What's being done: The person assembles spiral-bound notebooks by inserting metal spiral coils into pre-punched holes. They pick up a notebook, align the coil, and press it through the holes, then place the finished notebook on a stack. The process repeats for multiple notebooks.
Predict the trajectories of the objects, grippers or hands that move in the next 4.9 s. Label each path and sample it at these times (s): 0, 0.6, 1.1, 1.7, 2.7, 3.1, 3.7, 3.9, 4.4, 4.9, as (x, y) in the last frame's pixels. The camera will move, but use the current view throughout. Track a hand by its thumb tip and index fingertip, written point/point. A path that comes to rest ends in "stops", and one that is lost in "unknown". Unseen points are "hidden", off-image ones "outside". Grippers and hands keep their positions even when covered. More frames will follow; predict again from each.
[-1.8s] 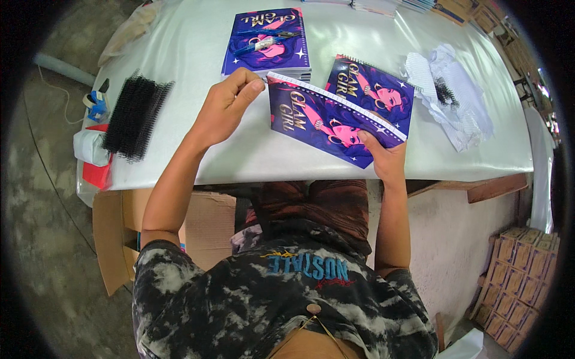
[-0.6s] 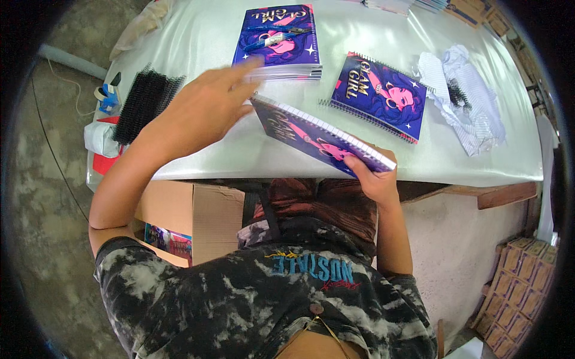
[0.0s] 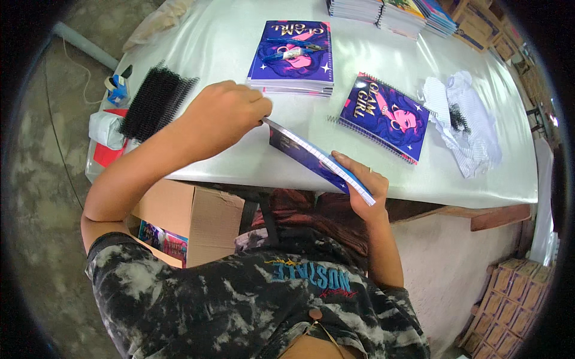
purple Glam Girl notebook: (314, 160) (309, 166) (306, 162) (314, 168) (313, 168) (299, 168) (307, 169) (312, 159) (308, 132) (302, 156)
black spiral coil: (263, 119) (231, 105) (230, 107) (245, 123) (245, 116) (268, 141) (284, 143) (265, 113) (286, 103) (304, 158)
left hand: (254, 127)/(256, 114) (277, 186)/(268, 133) (273, 189)/(271, 148) (294, 199)/(269, 125) (297, 209)/(296, 156) (298, 147)/(223, 86) (279, 137)/(239, 87) (319, 193)/(312, 130) (320, 211)/(317, 140) (331, 178)/(307, 88)
right hand: (347, 172)/(341, 155) (331, 181)/(332, 160) (326, 179)/(329, 160) (327, 190)/(330, 165) (330, 171)/(321, 154) (317, 176)/(306, 160) (319, 171)/(310, 151) (321, 169)/(315, 146) (325, 165)/(323, 137) (317, 168)/(312, 141)

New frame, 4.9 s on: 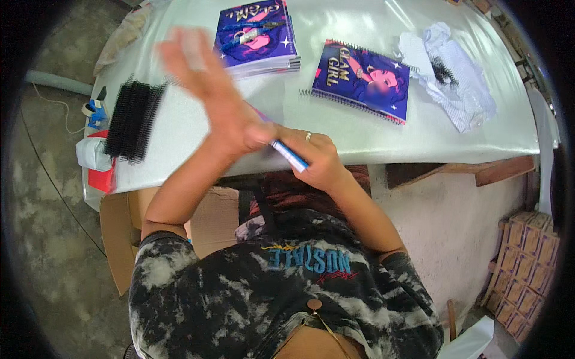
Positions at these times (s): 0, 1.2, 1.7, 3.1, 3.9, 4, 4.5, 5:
purple Glam Girl notebook: (272, 139) (281, 144) (246, 117) (265, 125) (303, 123) (303, 125) (338, 137) (331, 142)
black spiral coil: (270, 141) (284, 144) (249, 97) (273, 97) (314, 90) (314, 88) (341, 102) (334, 105)
left hand: (304, 155)/(256, 75) (285, 156)/(283, 110) (318, 151)/(322, 98) (335, 210)/(337, 125) (298, 118)/(247, 66) (265, 75)/(240, 52) (306, 98)/(320, 94) (307, 102)/(315, 91)
right hand: (291, 148)/(279, 123) (280, 152)/(273, 121) (291, 136)/(290, 109) (289, 140)/(288, 117) (330, 117)/(327, 106) (341, 115)/(340, 104) (361, 96)/(357, 78) (323, 115)/(333, 104)

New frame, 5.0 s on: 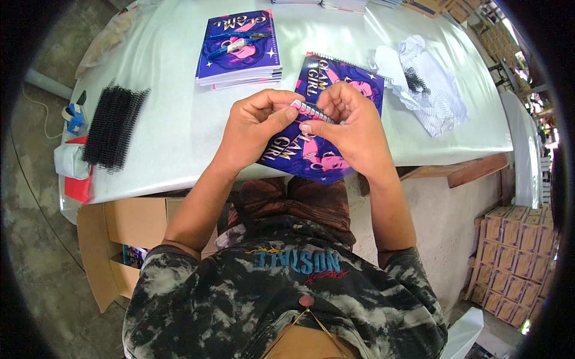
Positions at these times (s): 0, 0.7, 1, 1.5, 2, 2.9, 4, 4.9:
purple Glam Girl notebook: (314, 148) (345, 144) (358, 66) (340, 88) stops
purple Glam Girl notebook: (238, 45) (238, 45) (238, 45) (238, 45) (239, 37) (279, 117) (273, 111) (263, 132)
black spiral coil: (319, 113) (386, 148) (349, 108) (333, 115) (328, 113) stops
black spiral coil: hidden hidden hidden hidden hidden hidden (134, 117) (123, 122)
left hand: (294, 110)/(301, 100) (299, 103)/(291, 78) (322, 62)/(295, 42) (304, 111)/(299, 81) (225, 62)/(227, 50) (236, 126)/(243, 116) (130, 138)/(122, 137) (116, 143)/(126, 113)
right hand: (307, 123)/(317, 113) (374, 122)/(385, 109) (387, 110)/(406, 108) (362, 134)/(379, 118) (352, 121)/(375, 101) (306, 122)/(307, 113) (302, 118)/(297, 99) (296, 158)/(277, 149)

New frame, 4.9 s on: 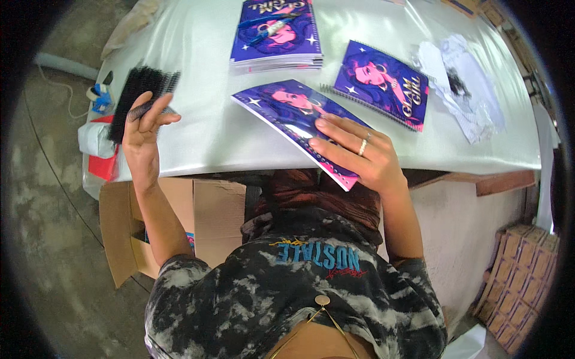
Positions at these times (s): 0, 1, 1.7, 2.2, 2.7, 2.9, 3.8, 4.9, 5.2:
purple Glam Girl notebook: (301, 121) (331, 103) (328, 105) (323, 113) (319, 119) (320, 122) (318, 128) (309, 134) (312, 130)
black spiral coil: (148, 106) (243, 74) (252, 72) (216, 116) (252, 79) (236, 89) (181, 64) (213, 83) (240, 81)
left hand: (140, 128)/(152, 96) (248, 74)/(247, 79) (249, 72)/(248, 85) (247, 61)/(249, 80) (249, 77)/(245, 94) (251, 87)/(250, 82) (253, 95)/(253, 77) (283, 156)/(253, 94) (287, 159)/(259, 93)
right hand: (335, 152)/(316, 141) (365, 116)/(364, 98) (363, 123)/(360, 104) (361, 132)/(355, 115) (360, 142)/(354, 123) (360, 141)/(355, 121) (354, 144)/(345, 124) (325, 156)/(329, 133) (330, 146)/(334, 122)

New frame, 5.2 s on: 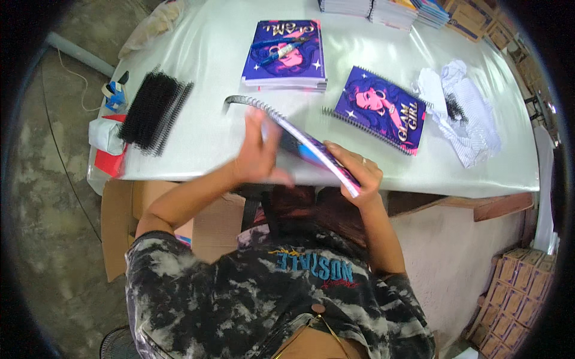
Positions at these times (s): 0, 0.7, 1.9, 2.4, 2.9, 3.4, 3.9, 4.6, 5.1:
purple Glam Girl notebook: (313, 153) (313, 158) (308, 137) (283, 121) (362, 109) (383, 156) (396, 161) (393, 109) (386, 98)
black spiral coil: (254, 102) (247, 112) (269, 111) (272, 112) (363, 114) (390, 126) (398, 133) (399, 85) (396, 81)
left hand: (289, 176)/(270, 115) (292, 184)/(254, 121) (294, 180)/(296, 141) (323, 223)/(330, 168) (351, 221)/(345, 142) (366, 115)/(371, 111) (364, 114)/(372, 106) (363, 98)/(354, 82) (292, 83)/(296, 63)
right hand: (328, 168)/(333, 146) (330, 167)/(331, 145) (322, 165)/(320, 142) (315, 167)/(313, 143) (326, 188)/(356, 139) (384, 129)/(391, 131) (382, 132)/(393, 122) (406, 144)/(423, 137) (412, 148)/(436, 141)

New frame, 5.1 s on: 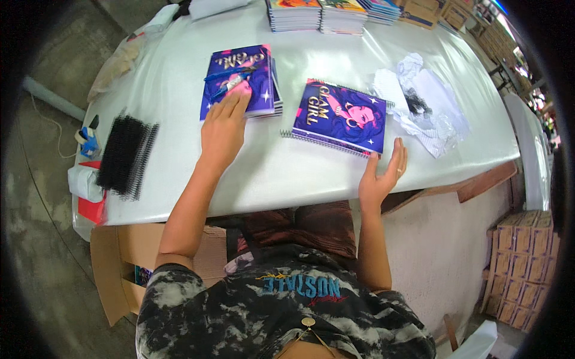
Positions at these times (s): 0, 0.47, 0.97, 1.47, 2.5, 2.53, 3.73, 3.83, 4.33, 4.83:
purple Glam Girl notebook: (238, 81) (269, 125) (278, 159) (280, 152) (282, 155) (283, 154) (284, 163) (283, 164) (279, 172) (275, 178)
black spiral coil: hidden hidden hidden (146, 148) (179, 158) (184, 146) (213, 140) (213, 141) (222, 144) (221, 149)
left hand: (247, 114)/(247, 94) (206, 116)/(210, 100) (231, 165)/(231, 146) (142, 168)/(137, 170) (176, 157)/(181, 142) (187, 157)/(191, 141) (222, 148)/(224, 129) (224, 134)/(220, 121) (223, 146)/(222, 135) (222, 155)/(220, 141)
right hand: (374, 154)/(397, 141) (325, 136)/(341, 99) (314, 161)/(310, 143) (318, 151)/(314, 132) (320, 158)/(318, 139) (321, 157)/(319, 138) (323, 168)/(317, 153) (319, 169)/(314, 154) (318, 177)/(307, 161) (314, 184)/(302, 169)

